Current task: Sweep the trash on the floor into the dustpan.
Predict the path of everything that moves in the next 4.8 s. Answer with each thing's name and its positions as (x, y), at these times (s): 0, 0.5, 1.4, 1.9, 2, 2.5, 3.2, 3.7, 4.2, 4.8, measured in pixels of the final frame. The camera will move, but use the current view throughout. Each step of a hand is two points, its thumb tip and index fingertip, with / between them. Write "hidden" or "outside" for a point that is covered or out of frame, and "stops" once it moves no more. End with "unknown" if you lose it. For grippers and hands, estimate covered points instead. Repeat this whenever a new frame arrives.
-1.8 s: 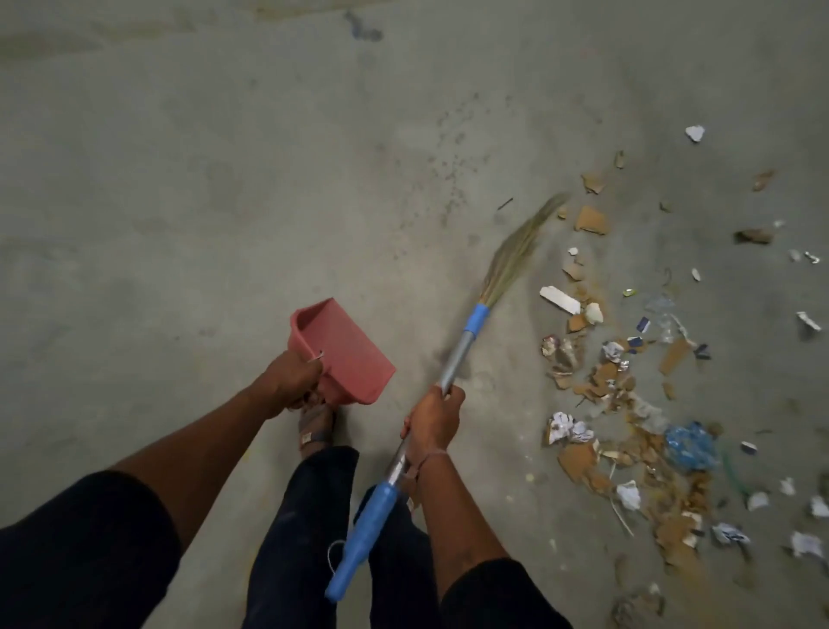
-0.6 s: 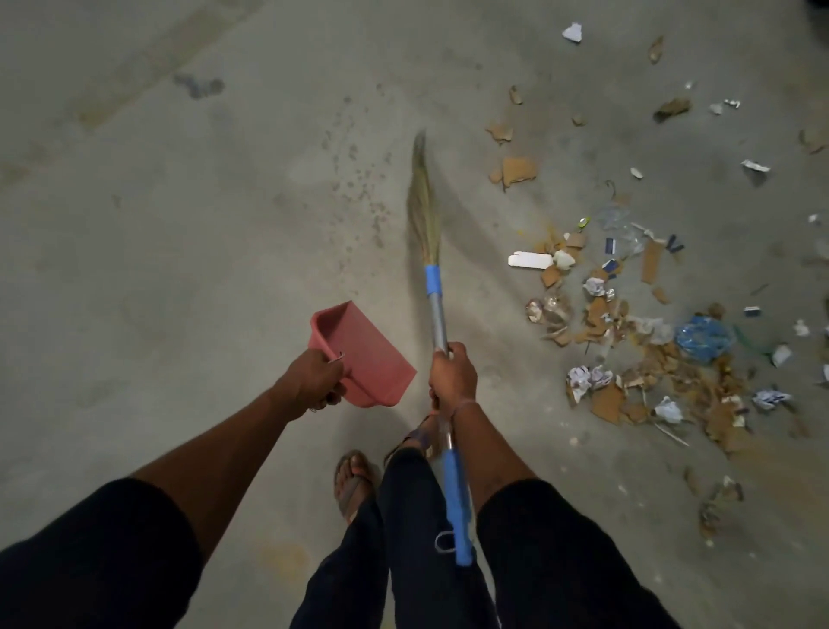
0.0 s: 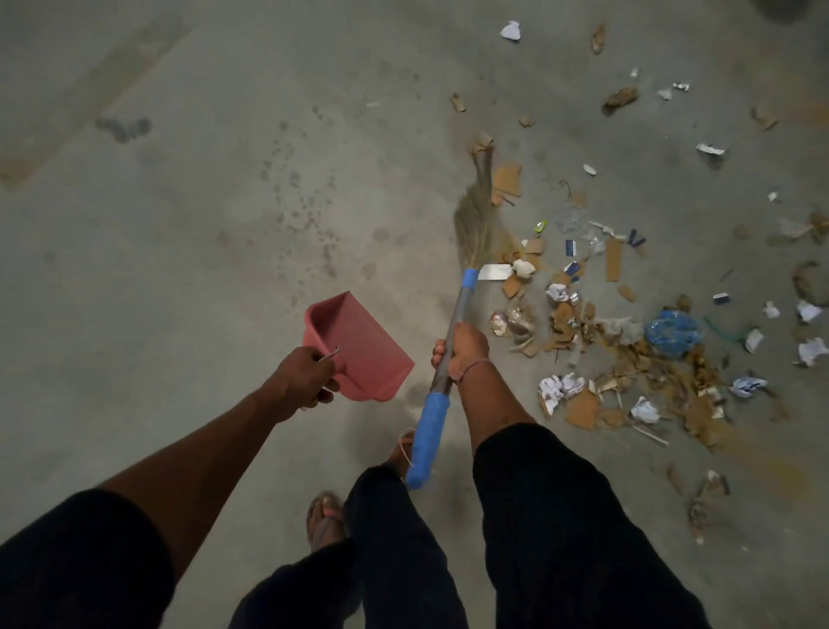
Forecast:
grass broom with blue handle: (460, 311) (473, 307) (459, 227) (470, 205) (460, 190) (360, 131) (493, 144) (497, 107) (540, 118) (499, 57)
red plastic dustpan: (358, 348) (380, 306) (361, 192) (341, 164) (332, 158) (310, 148) (384, 109) (423, 70) (446, 32) outside
paper, cardboard and plastic scraps: (622, 324) (636, 320) (614, 273) (600, 240) (598, 230) (591, 187) (642, 177) (668, 166) (661, 142) (648, 103)
left hand: (343, 361)/(335, 375) (365, 318)/(356, 331) (347, 193)/(335, 213) (326, 163)/(318, 187) (315, 160)/(310, 184) (295, 150)/(290, 170) (373, 107)/(363, 128) (413, 65)/(399, 90) (436, 28)/(423, 47) outside
right hand: (457, 334)/(449, 336) (463, 339)/(454, 333) (444, 257)/(436, 253) (450, 233)/(445, 227) (445, 216)/(438, 216) (362, 159)/(365, 164) (476, 166)/(467, 164) (489, 129)/(482, 132) (523, 127)/(511, 137) (488, 70)/(479, 77)

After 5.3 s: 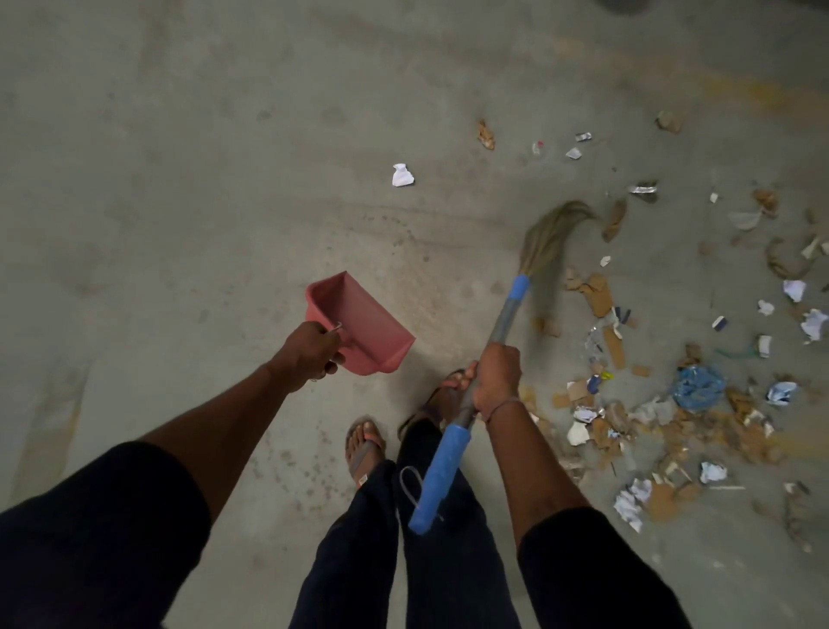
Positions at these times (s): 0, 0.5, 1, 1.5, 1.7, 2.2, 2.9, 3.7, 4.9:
grass broom with blue handle: (503, 327) (416, 267) (489, 227) (537, 229) (524, 217) (579, 223) (556, 151) (581, 90) (672, 55)
red plastic dustpan: (359, 324) (364, 288) (401, 249) (441, 218) (451, 209) (457, 188) (469, 111) (495, 58) (612, 27)
paper, cardboard and plastic scraps: (661, 396) (666, 355) (690, 321) (729, 303) (732, 303) (738, 283) (672, 385) stops
left hand: (343, 334)/(341, 353) (353, 297)/(352, 316) (389, 256)/(383, 275) (431, 218)/(422, 242) (443, 209)/(433, 234) (446, 185)/(436, 209) (461, 100)/(441, 125) (486, 48)/(463, 71) (607, 14)/(580, 31)
right hand: (495, 353)/(485, 354) (418, 289)/(417, 292) (485, 254)/(474, 255) (526, 250)/(519, 253) (518, 240)/(509, 243) (558, 243)/(552, 238) (541, 170)/(532, 171) (570, 107)/(559, 112) (655, 63)/(648, 72)

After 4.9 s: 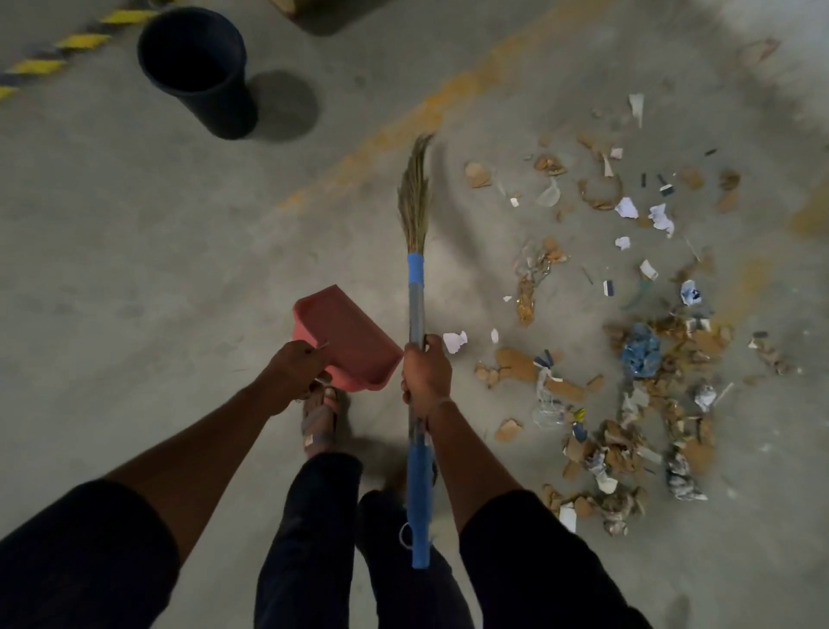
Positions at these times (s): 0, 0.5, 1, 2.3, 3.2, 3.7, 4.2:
grass broom with blue handle: (416, 318) (459, 251) (454, 293) (530, 430) (619, 483) (607, 492) (538, 433)
red plastic dustpan: (346, 340) (352, 297) (364, 276) (433, 394) (499, 485) (489, 452) (454, 378)
paper, cardboard and plastic scraps: (622, 357) (604, 313) (609, 317) (686, 427) (709, 466) (737, 479) (695, 413)
left hand: (333, 346)/(324, 367) (333, 297)/(323, 319) (350, 271)/(337, 292) (419, 390)/(404, 408) (484, 487)/(481, 504) (474, 449)/(458, 467) (435, 369)/(423, 387)
right hand: (412, 346)/(411, 343) (451, 270)/(442, 271) (448, 312)/(442, 316) (530, 463)/(518, 465) (616, 512)/(602, 505) (589, 518)/(577, 511) (513, 456)/(508, 450)

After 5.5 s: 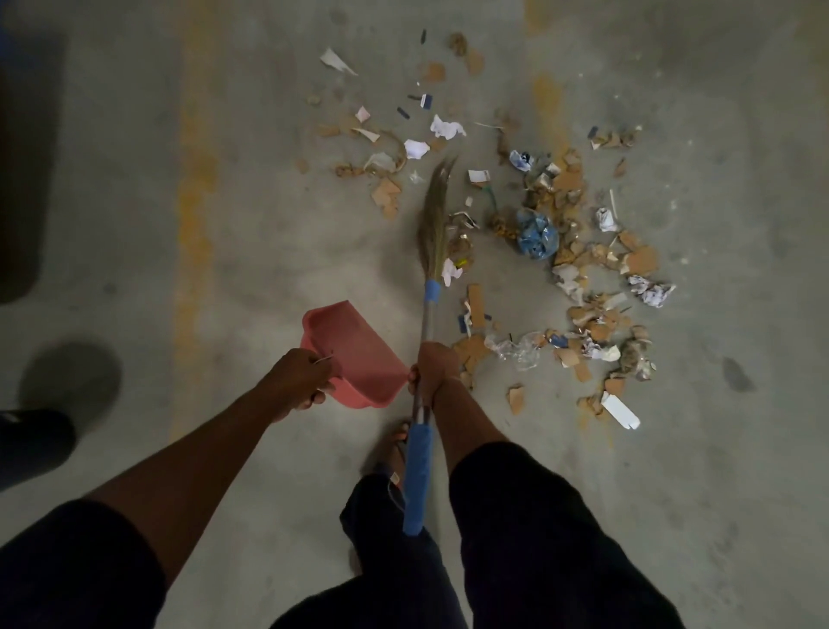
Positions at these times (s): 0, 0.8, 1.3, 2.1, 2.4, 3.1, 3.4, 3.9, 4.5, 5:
grass broom with blue handle: (427, 327) (383, 276) (279, 226) (311, 207) (265, 179) (347, 133) (355, 117) (321, 96) (238, 69) (305, 67)
red plastic dustpan: (354, 355) (302, 276) (225, 240) (212, 204) (189, 180) (227, 144) (248, 111) (254, 89) (195, 66) (193, 50)
paper, cardboard and plastic scraps: (551, 259) (512, 218) (465, 192) (447, 161) (431, 136) (476, 133) (484, 107) (482, 90) (451, 70) (439, 68)
left hand: (336, 362)/(332, 380) (286, 281)/(281, 301) (214, 249)/(207, 260) (192, 206)/(188, 228) (172, 187)/(166, 205) (208, 145)/(203, 166) (230, 110)/(224, 133) (241, 92)/(231, 113) (188, 67)/(186, 90) (176, 50)/(175, 71)
right hand: (428, 350)/(419, 357) (374, 303)/(375, 303) (274, 247)/(281, 254) (293, 237)/(283, 236) (250, 208)/(239, 209) (333, 152)/(324, 149) (334, 135)/(325, 136) (310, 119)/(300, 119) (228, 85)/(243, 98) (288, 86)/(280, 90)

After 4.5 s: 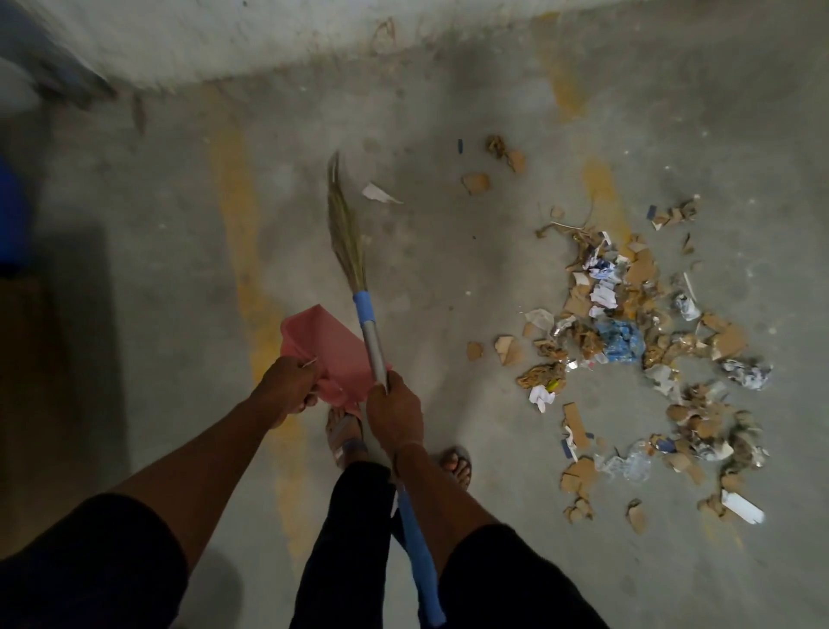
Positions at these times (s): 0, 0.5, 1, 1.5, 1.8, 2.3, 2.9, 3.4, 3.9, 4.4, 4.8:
grass broom with blue handle: (374, 353) (432, 320) (399, 313) (485, 301) (474, 289) (462, 210) (480, 182) (529, 180) (545, 136) (593, 166) (587, 111)
red plastic dustpan: (326, 357) (316, 332) (314, 318) (337, 285) (356, 256) (386, 199) (411, 175) (443, 162) (478, 137) (508, 110) (534, 79)
paper, cardboard and plastic scraps: (635, 357) (610, 340) (609, 332) (618, 321) (632, 307) (659, 239) (658, 244) (695, 223) (709, 211) (701, 199) (731, 152)
left hand: (322, 363)/(323, 384) (304, 344)/(302, 359) (303, 323)/(296, 338) (320, 284)/(312, 301) (340, 253)/(333, 271) (373, 195)/(364, 216) (401, 171)/(390, 192) (430, 155)/(419, 173) (468, 130)/(453, 147) (483, 98)/(481, 108) (524, 66)/(509, 77)
right hand: (376, 386)/(380, 375) (420, 347)/(410, 349) (394, 339)/(394, 341) (467, 320)/(460, 318) (461, 314)/(445, 317) (449, 239)/(436, 238) (473, 190)/(459, 208) (505, 185)/(489, 189) (529, 154)/(519, 153) (570, 177)/(568, 168) (565, 118)/(557, 111)

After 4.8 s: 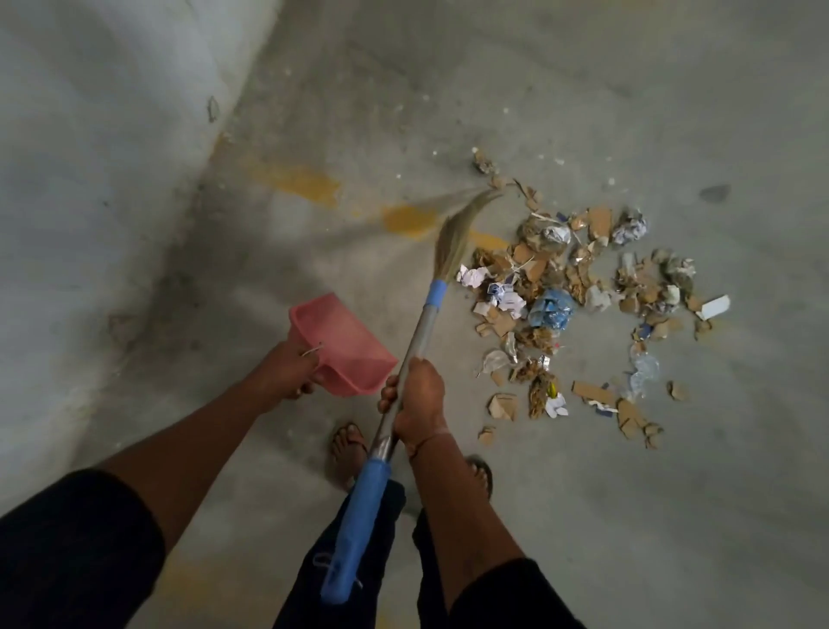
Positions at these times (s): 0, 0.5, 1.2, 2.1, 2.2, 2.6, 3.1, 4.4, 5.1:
grass broom with blue handle: (418, 342) (404, 278) (495, 240) (546, 266) (542, 268) (504, 279) (467, 302) (538, 387) (583, 400)
red plastic dustpan: (341, 345) (338, 297) (395, 239) (449, 224) (449, 223) (436, 217) (413, 246) (473, 329) (483, 341)
paper, cardboard and plastic scraps: (567, 301) (571, 273) (605, 231) (637, 239) (637, 236) (618, 230) (595, 246) (659, 323) (663, 336)
left hand: (323, 350)/(321, 366) (321, 303)/(319, 316) (384, 238)/(376, 255) (436, 216)/(425, 228) (437, 213)/(426, 223) (421, 206)/(413, 214) (404, 229)/(403, 236) (462, 319)/(453, 325) (470, 333)/(465, 336)
right hand: (411, 365)/(401, 372) (398, 303)/(388, 308) (473, 250)/(468, 248) (524, 282)/(520, 277) (526, 284)/(518, 279) (489, 296)/(479, 295) (465, 327)/(470, 328) (541, 420)/(537, 414) (576, 422)/(563, 425)

